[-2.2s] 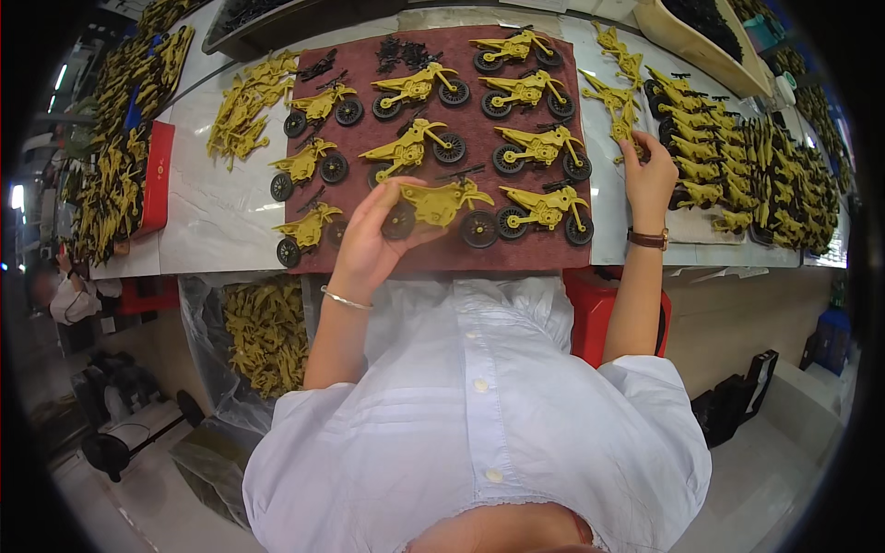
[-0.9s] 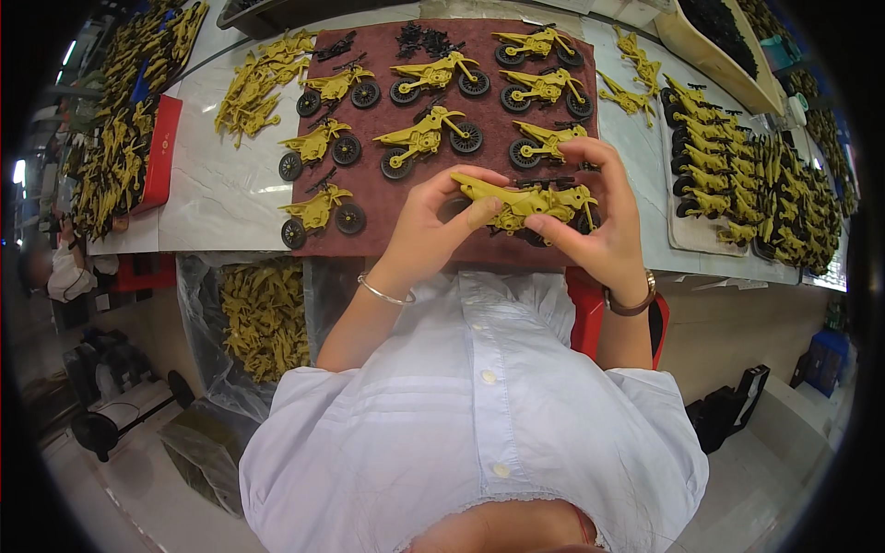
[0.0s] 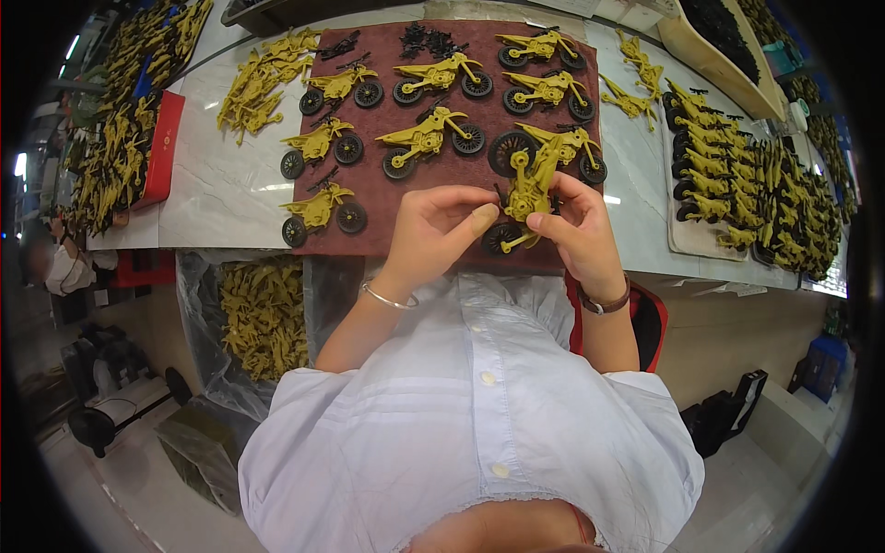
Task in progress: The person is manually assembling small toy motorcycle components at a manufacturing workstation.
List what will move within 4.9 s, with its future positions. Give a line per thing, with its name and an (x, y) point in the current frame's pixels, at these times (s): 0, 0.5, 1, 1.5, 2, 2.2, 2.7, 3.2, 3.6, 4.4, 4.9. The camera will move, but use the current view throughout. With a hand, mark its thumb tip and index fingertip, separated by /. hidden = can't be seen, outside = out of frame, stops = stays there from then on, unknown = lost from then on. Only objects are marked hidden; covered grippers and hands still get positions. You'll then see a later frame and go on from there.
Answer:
yellow toy motorcycle with black wheels: (530, 191) (523, 195) (519, 195) (532, 202) (533, 216) (533, 216) (511, 223) (511, 215) (504, 215) (498, 217) (492, 220)
yellow plastic motorcycle side shell: (534, 187) (527, 190) (523, 191) (538, 203) (539, 220) (540, 220) (513, 223) (506, 217) (501, 219) (491, 220) (485, 225)
left hand: (492, 217)/(496, 202) (489, 221)/(493, 211) (478, 209)/(485, 209) (497, 226)/(495, 207) (510, 234)/(514, 203) (512, 240)/(512, 207) (513, 233)/(506, 199) (477, 221)/(467, 176) (483, 241)/(488, 202) (487, 240)/(494, 201) (486, 248)/(488, 199)
right hand: (526, 216)/(523, 185) (516, 219)/(514, 195) (507, 223)/(508, 196) (515, 232)/(518, 198) (511, 243)/(519, 213) (509, 242)/(518, 214) (509, 246)/(512, 211) (530, 229)/(546, 180) (513, 239)/(534, 186) (505, 241)/(515, 212) (533, 224)/(535, 200)

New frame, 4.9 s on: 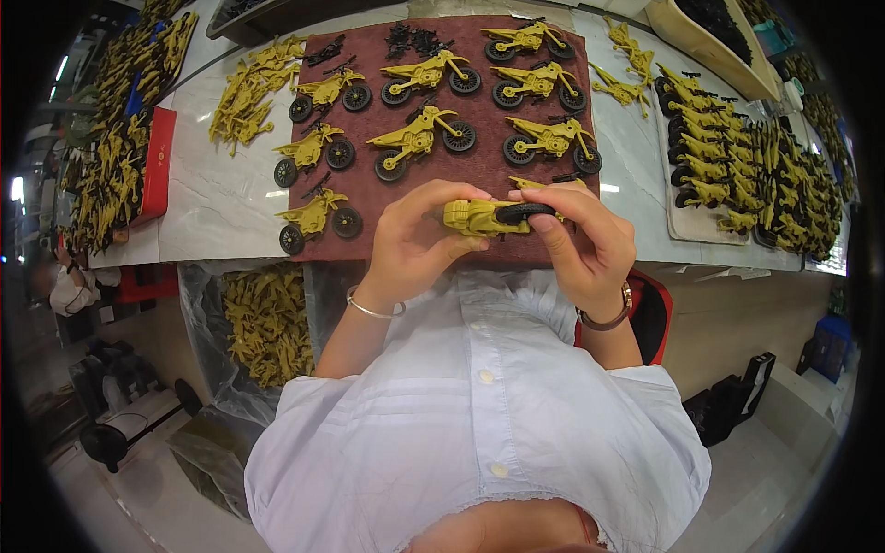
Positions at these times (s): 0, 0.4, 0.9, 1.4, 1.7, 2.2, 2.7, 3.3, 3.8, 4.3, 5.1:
yellow toy motorcycle with black wheels: (487, 217) (485, 222) (442, 199) (425, 201) stops
yellow toy motorcycle with black wheels: (314, 217) (314, 217) (314, 217) (314, 217) (313, 219) (287, 224) (437, 190) (458, 197) (485, 216) (493, 173) (498, 184)
yellow plastic motorcycle side shell: (480, 223) (479, 226) (445, 195) (438, 199) stops
yellow plastic motorcycle side shell: (621, 91) (621, 91) (621, 91) (609, 104) (612, 120) (616, 116) (395, 192) (432, 197) (467, 214) (489, 169) (499, 179)
left hand: (482, 246)/(481, 197) (482, 252)/(480, 201) (451, 204)/(448, 157) (285, 208)/(278, 200) (291, 222)/(288, 222) (258, 220)/(277, 217) (381, 151)/(427, 159) (452, 192)/(450, 172) (479, 226)/(478, 191) (471, 203)/(472, 179) (468, 197)/(470, 193)
right hand: (528, 220)/(528, 195) (531, 219)/(526, 192) (613, 107)/(621, 83) (629, 129)/(635, 119) (633, 146)/(641, 144) (646, 151)/(659, 142) (500, 194)/(495, 171) (506, 204)/(503, 176) (514, 208)/(509, 187) (514, 195)/(512, 161) (499, 199)/(494, 180)

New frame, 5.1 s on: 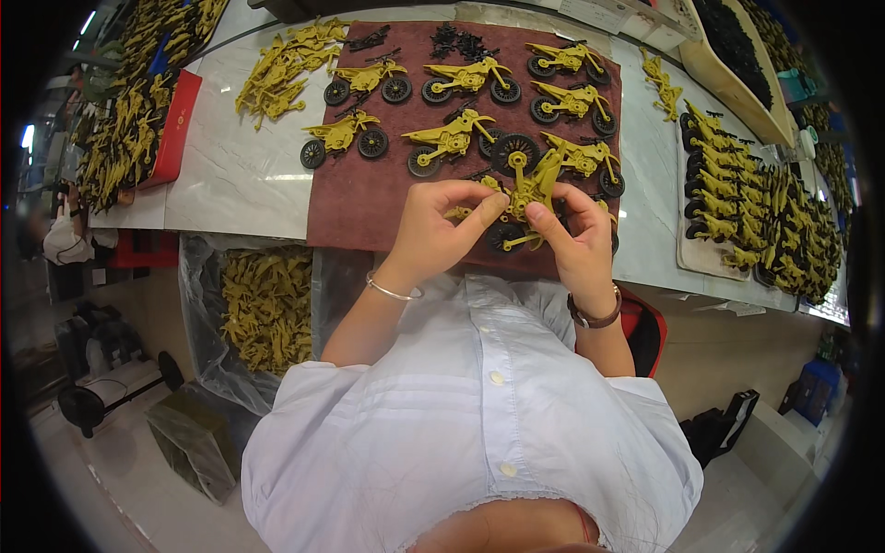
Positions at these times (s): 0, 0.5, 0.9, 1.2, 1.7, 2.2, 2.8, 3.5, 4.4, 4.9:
yellow toy motorcycle with black wheels: (531, 195) (531, 197) (521, 199) (516, 214) (502, 234) (508, 225) (467, 204) (364, 196) stops
yellow toy motorcycle with black wheels: (342, 135) (342, 135) (342, 135) (342, 135) (342, 135) (342, 135) (342, 135) (344, 133) (332, 117) (498, 184)
yellow plastic motorcycle side shell: (535, 191) (535, 192) (526, 197) (516, 214) (498, 237) (508, 229) (463, 206) (364, 193) stops
yellow plastic motorcycle side shell: (669, 95) (669, 95) (669, 95) (669, 95) (669, 95) (669, 95) (669, 95) (647, 80) (645, 141) (497, 174)
left hand: (501, 204)/(501, 200) (505, 215)/(503, 203) (495, 206)/(495, 178) (507, 215)/(508, 187) (481, 230)/(484, 200) (484, 241)/(505, 200) (453, 225)/(454, 191) (349, 158)/(337, 143) (296, 122)/(307, 110) (433, 149)/(472, 148)
right hand: (531, 210)/(526, 190) (528, 211)/(527, 192) (516, 218)/(518, 195) (506, 234)/(510, 208) (518, 247)/(526, 213) (522, 253)/(532, 196) (494, 223)/(492, 181) (631, 91)/(641, 81) (647, 160)/(657, 155) (549, 203)/(541, 177)

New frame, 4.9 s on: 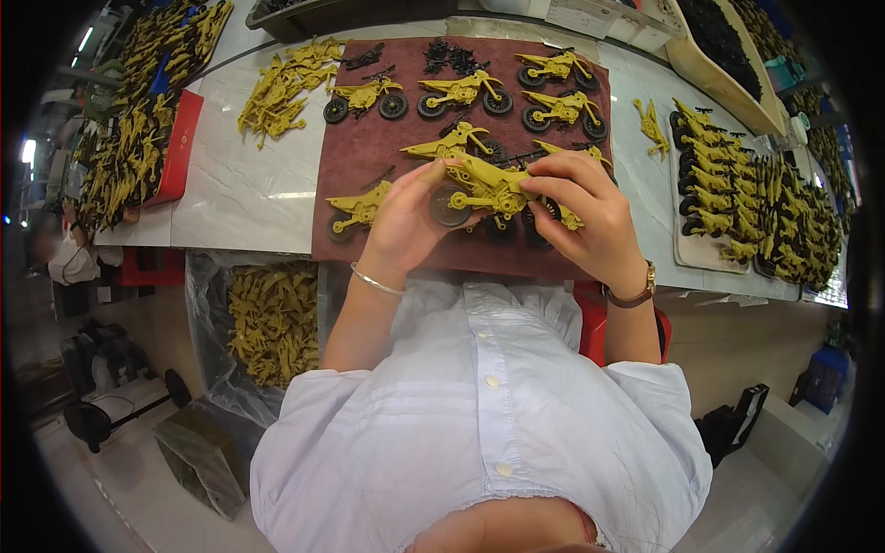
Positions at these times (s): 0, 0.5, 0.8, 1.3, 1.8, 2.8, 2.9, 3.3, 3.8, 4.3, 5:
yellow toy motorcycle with black wheels: (492, 192) (499, 206) (501, 207) (515, 218) (520, 218) (533, 197) (537, 193) (539, 196) (532, 202) (541, 202) (532, 198)
yellow plastic motorcycle side shell: (491, 182) (497, 198) (500, 202) (513, 213) (518, 212) (536, 193) (542, 189) (544, 192) (537, 199) (545, 198) (536, 194)
left hand: (430, 162)/(468, 159) (443, 162)/(491, 170) (485, 192)/(494, 172) (491, 205)/(495, 179) (498, 204)/(505, 185) (506, 211)/(510, 192) (505, 213)/(509, 195) (503, 221)/(503, 211) (497, 222)/(496, 218) (508, 230)/(502, 217) (505, 227)/(501, 218)
right hand: (543, 207)/(534, 183) (544, 221)/(532, 200) (544, 228)/(536, 208) (551, 236)/(551, 223) (552, 238)/(551, 227) (534, 228)/(536, 197) (536, 223)/(538, 192) (528, 222)/(524, 191) (516, 229)/(517, 200) (526, 228)/(527, 194) (522, 217)/(517, 195)

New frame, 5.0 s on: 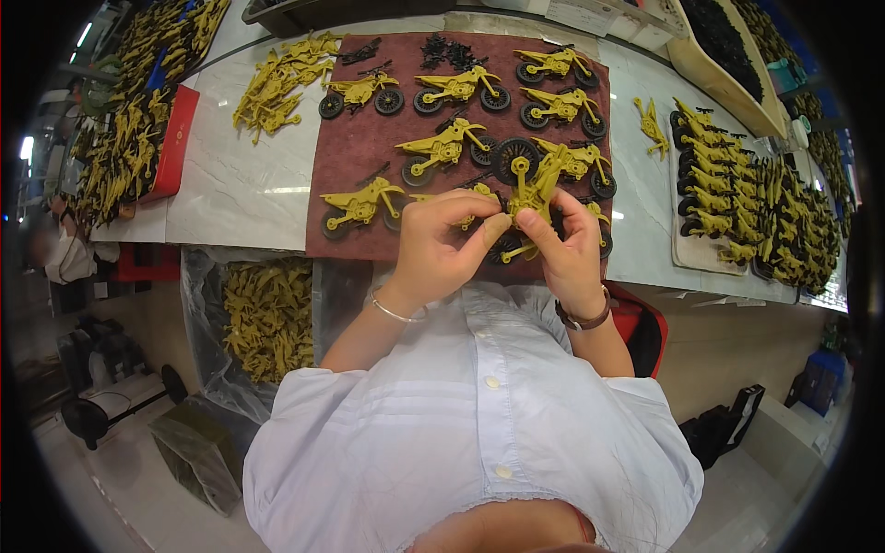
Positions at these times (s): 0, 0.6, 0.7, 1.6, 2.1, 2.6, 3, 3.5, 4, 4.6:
yellow toy motorcycle with black wheels: (530, 198) (526, 208) (533, 211) (514, 224) (513, 216) (514, 204) (514, 208) (350, 137) (353, 149) (353, 149)
yellow toy motorcycle with black wheels: (359, 93) (359, 93) (359, 93) (359, 93) (359, 93) (359, 93) (359, 93) (359, 93) (362, 91) (352, 76)
yellow plastic motorcycle side shell: (534, 194) (534, 206) (540, 211) (511, 224) (510, 220) (507, 208) (507, 212) (349, 136) (353, 146) (353, 146)
yellow plastic motorcycle side shell: (651, 126) (651, 126) (651, 126) (651, 126) (651, 126) (651, 126) (651, 126) (651, 126) (644, 150) (642, 168)
left hand: (502, 226)/(498, 217) (515, 222)/(514, 190) (515, 227)/(517, 197) (504, 223)/(497, 187) (494, 239)/(496, 188) (504, 233)/(504, 184) (507, 240)/(502, 192) (345, 131)/(356, 115) (339, 94)/(329, 81) (318, 77)/(324, 73)
right hand: (519, 216)/(515, 194) (506, 237)/(508, 201) (506, 243)/(509, 205) (503, 256)/(513, 207) (515, 234)/(535, 184) (531, 228)/(549, 176) (533, 227)/(545, 186) (633, 135)/(656, 118) (643, 170)/(649, 159) (644, 189)/(649, 180)

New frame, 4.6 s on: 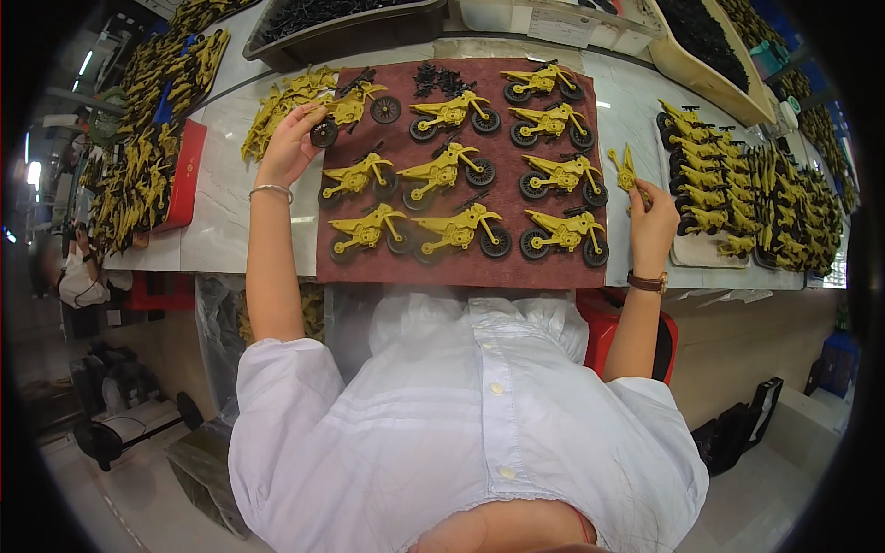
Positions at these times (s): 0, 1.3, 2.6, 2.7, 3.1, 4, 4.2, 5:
yellow toy motorcycle with black wheels: (350, 109) (482, 210) (516, 203) (521, 205) (515, 207) (522, 232) (524, 233) (484, 239)
yellow plastic motorcycle side shell: (625, 173) (471, 205) (511, 201) (518, 203) (513, 204) (520, 234) (522, 234) (480, 243)
left hand: (318, 111)/(324, 107) (459, 193)/(481, 189) (496, 230)/(497, 218) (495, 229)/(496, 220) (493, 232)/(492, 222) (501, 242)/(508, 222) (509, 251)/(513, 229) (480, 265)/(482, 222)
right hand: (636, 193)/(641, 184) (530, 224)/(517, 206) (535, 221)/(533, 189) (522, 228)/(518, 198) (513, 234)/(513, 202) (536, 243)/(536, 208) (540, 239)/(538, 212) (522, 229)/(520, 213)

